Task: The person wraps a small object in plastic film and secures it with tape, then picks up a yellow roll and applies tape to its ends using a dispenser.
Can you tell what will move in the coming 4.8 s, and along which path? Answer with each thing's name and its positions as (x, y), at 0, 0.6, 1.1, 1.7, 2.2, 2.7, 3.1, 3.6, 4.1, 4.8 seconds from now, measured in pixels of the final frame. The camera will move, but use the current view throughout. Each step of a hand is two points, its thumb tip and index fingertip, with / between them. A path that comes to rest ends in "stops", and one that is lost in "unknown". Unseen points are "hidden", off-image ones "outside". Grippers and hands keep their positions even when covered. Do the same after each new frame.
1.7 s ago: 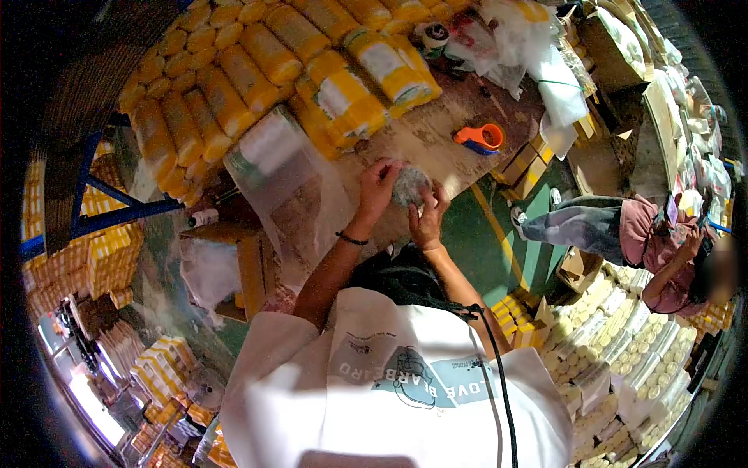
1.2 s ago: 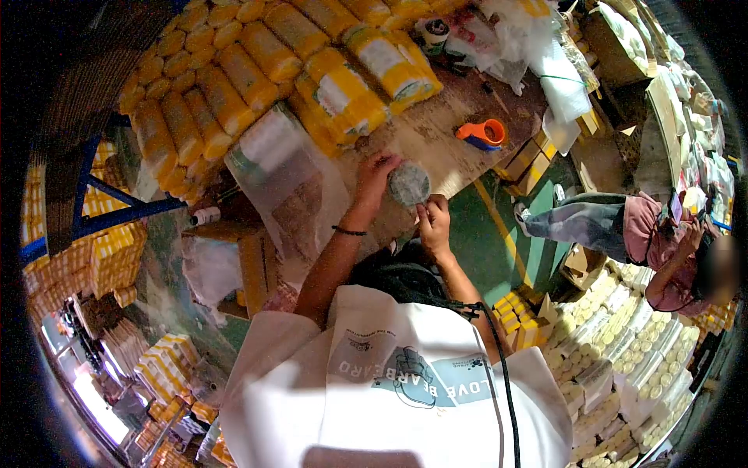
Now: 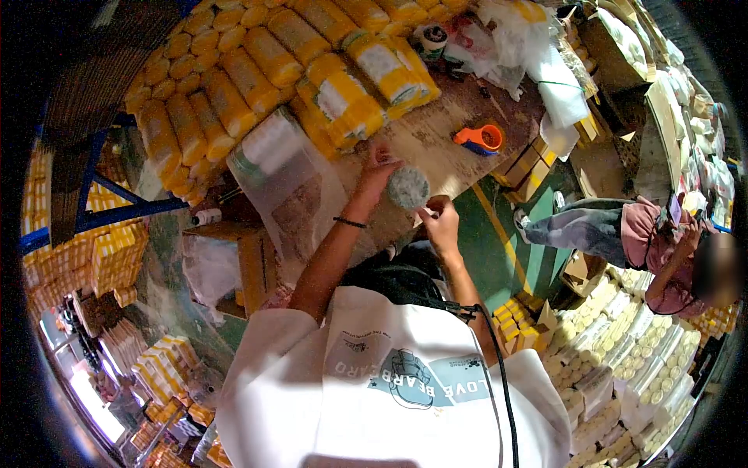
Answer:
orange and blue tape dispenser: (479, 139) (479, 139) (479, 139) (476, 140) (479, 122) (403, 185) (410, 187) (405, 189) (399, 189) (411, 181)
left hand: (402, 158)/(393, 152) (402, 158)/(399, 155) (419, 205)/(420, 173) (420, 208)/(423, 183) (422, 204)/(398, 166) (422, 207)/(401, 170) (423, 207)/(396, 168) (421, 204)/(388, 168) (427, 198)/(389, 174) (424, 201)/(392, 178)
right hand: (418, 210)/(432, 196) (425, 207)/(422, 181) (421, 206)/(425, 191) (480, 154)/(486, 137) (489, 125)/(488, 129) (415, 184)/(436, 169) (418, 184)/(444, 163) (406, 188)/(431, 160) (405, 186)/(433, 160) (421, 174)/(440, 165)

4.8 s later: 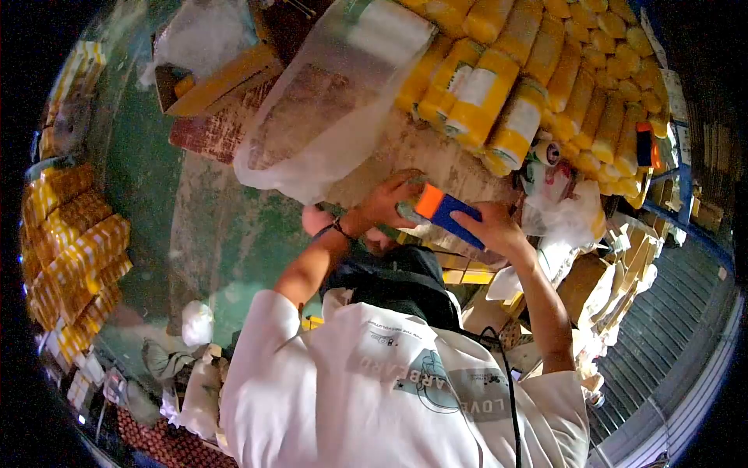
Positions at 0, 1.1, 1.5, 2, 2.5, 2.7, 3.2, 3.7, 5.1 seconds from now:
plastic-wrapped cylindrical package: (411, 202) (410, 203) (380, 196) (359, 178) (403, 192) (400, 193) (401, 197) (392, 195) (400, 192)
orange and blue tape dispenser: (448, 213) (473, 224) (438, 208) (424, 199) (452, 216) (446, 213) (471, 219) (469, 221) (475, 224)
left hand: (413, 222)/(425, 183) (402, 219)/(425, 174) (386, 208)/(396, 156) (346, 192)/(353, 155) (378, 201)/(386, 167) (372, 204)/(383, 173) (382, 209)/(402, 181) (418, 216)/(438, 199) (428, 223)/(452, 199)
right hand: (455, 216)/(464, 224) (462, 229)/(467, 223) (417, 203)/(428, 206) (412, 201)/(423, 202) (439, 220)/(447, 222) (427, 217)/(442, 224) (459, 222)/(471, 223) stops

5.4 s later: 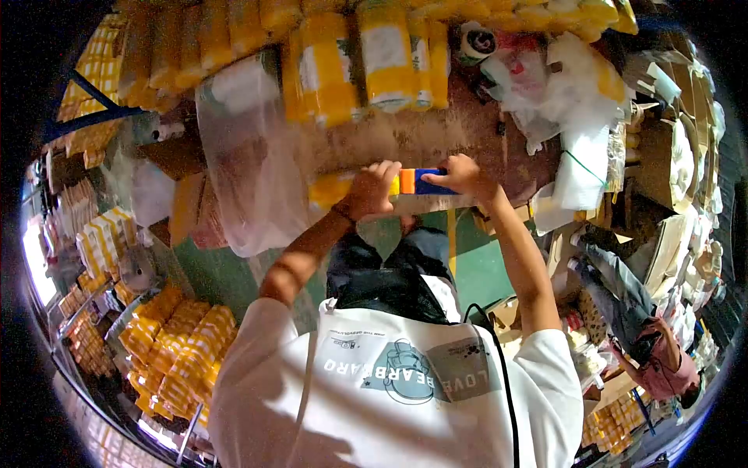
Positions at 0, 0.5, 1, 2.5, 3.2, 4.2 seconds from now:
plastic-wrapped cylindrical package: (351, 187) (340, 198) hidden (339, 188) (332, 199) (339, 197)
orange and blue tape dispenser: (425, 181) (355, 179) (363, 197) (302, 222) (361, 192) (376, 185)
left hand: (392, 198)/(400, 164) (368, 203)/(345, 167) (376, 189)/(353, 168) (315, 227)/(292, 201) (317, 227)/(301, 205) (352, 215)/(335, 175)
right hand: (426, 181)/(450, 177) (359, 199)/(360, 173) (351, 199)/(392, 191) (299, 224)/(314, 206) (359, 194)/(376, 183) (380, 182)/(391, 162)

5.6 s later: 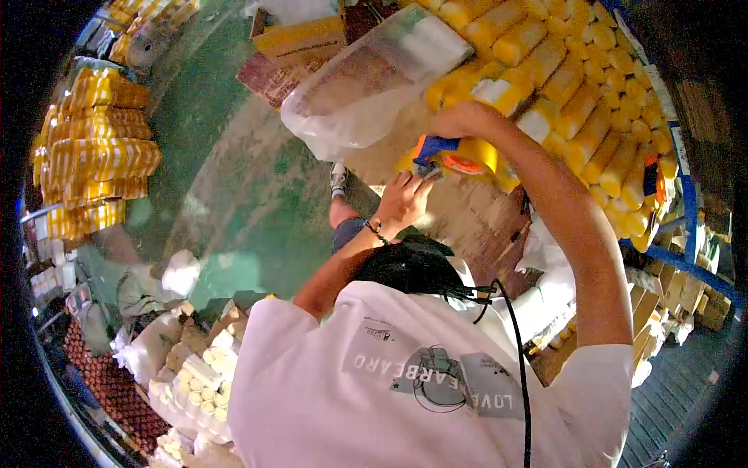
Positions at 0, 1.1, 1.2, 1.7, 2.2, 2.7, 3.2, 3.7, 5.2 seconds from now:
plastic-wrapped cylindrical package: (416, 168) (409, 162) (410, 159) (410, 156) (412, 153) (413, 156) (425, 170) (430, 172) (420, 143)
orange and blue tape dispenser: (449, 153) (432, 139) (431, 142) (450, 162) (453, 169) (452, 168) (458, 180) (497, 192) (428, 255)
left hand: (425, 192)/(431, 181) (416, 178)/(430, 162) (419, 175)/(423, 163) (412, 177)/(420, 166) (410, 182)/(409, 169) (418, 177)/(423, 135) (419, 180)/(434, 148) (441, 194)/(462, 169) (418, 152)/(434, 127)
right hand: (426, 137)/(439, 134) (423, 119)/(440, 121) (417, 124)/(433, 124) (450, 145)/(463, 149) (457, 163)/(474, 177) (455, 172)/(468, 182) (449, 181)/(467, 184) (464, 182)/(470, 181) (425, 253)/(435, 264)

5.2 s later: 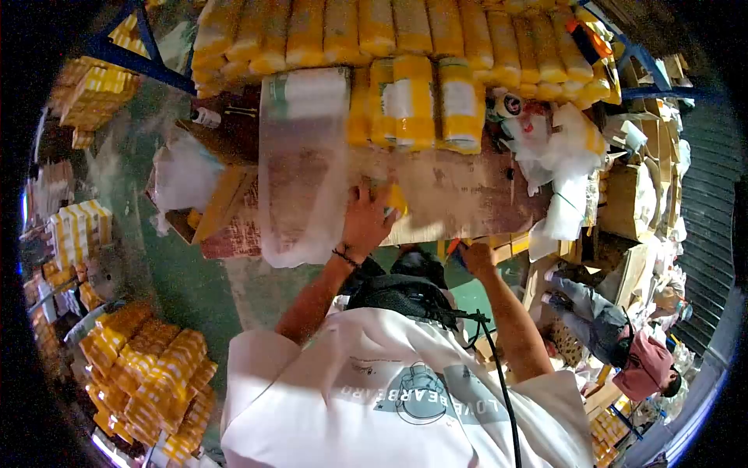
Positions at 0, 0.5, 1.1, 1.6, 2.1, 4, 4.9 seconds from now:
plastic-wrapped cylindrical package: (388, 201) (395, 211) (394, 210) (400, 209) (387, 212) (404, 218) (407, 209)
orange and blue tape dispenser: (459, 250) (454, 220) (468, 196) (472, 201) (472, 201) (466, 193) (441, 178)
left hand: (392, 208)/(386, 179) (415, 221)/(417, 210) (399, 222)/(373, 195) (405, 225)/(385, 193) (379, 223)/(380, 232) (403, 226)/(416, 195) (380, 163)/(397, 164)
right hand: (456, 251)/(469, 250) (457, 221)/(462, 226) (458, 202)/(469, 203) (415, 185)/(410, 187) (399, 210)/(397, 201) (482, 195)/(469, 184) (452, 163)/(440, 154)

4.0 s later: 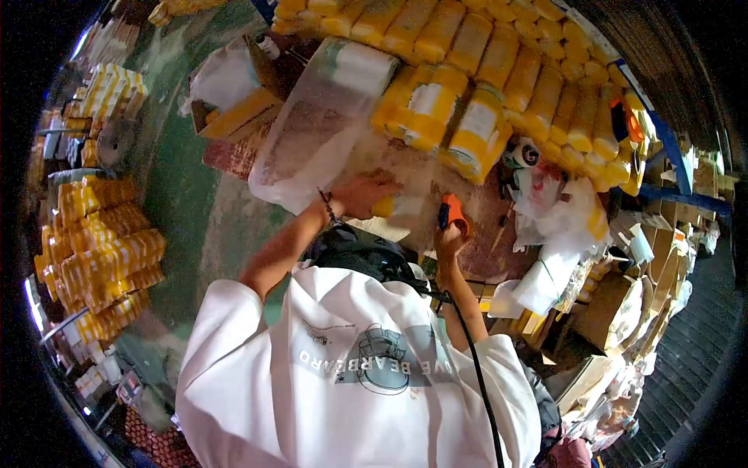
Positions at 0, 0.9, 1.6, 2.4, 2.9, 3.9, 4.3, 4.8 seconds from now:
orange and blue tape dispenser: (452, 215) (425, 171) (434, 187) (424, 189) (414, 191) (420, 190) (415, 191) (420, 202)
left hand: (378, 211)/(402, 187) (379, 137)/(396, 147) (348, 164)/(350, 172) (371, 184)/(371, 186) (349, 184)/(349, 161) (354, 186)/(360, 175) (392, 206)/(389, 168) (379, 207)/(388, 178)
right hand: (466, 225)/(459, 210) (442, 163)/(438, 157) (448, 179)/(453, 189) (431, 182)/(444, 199) (421, 187)/(431, 190) (429, 184)/(433, 184) (426, 184)/(431, 191) (423, 200)/(442, 200)

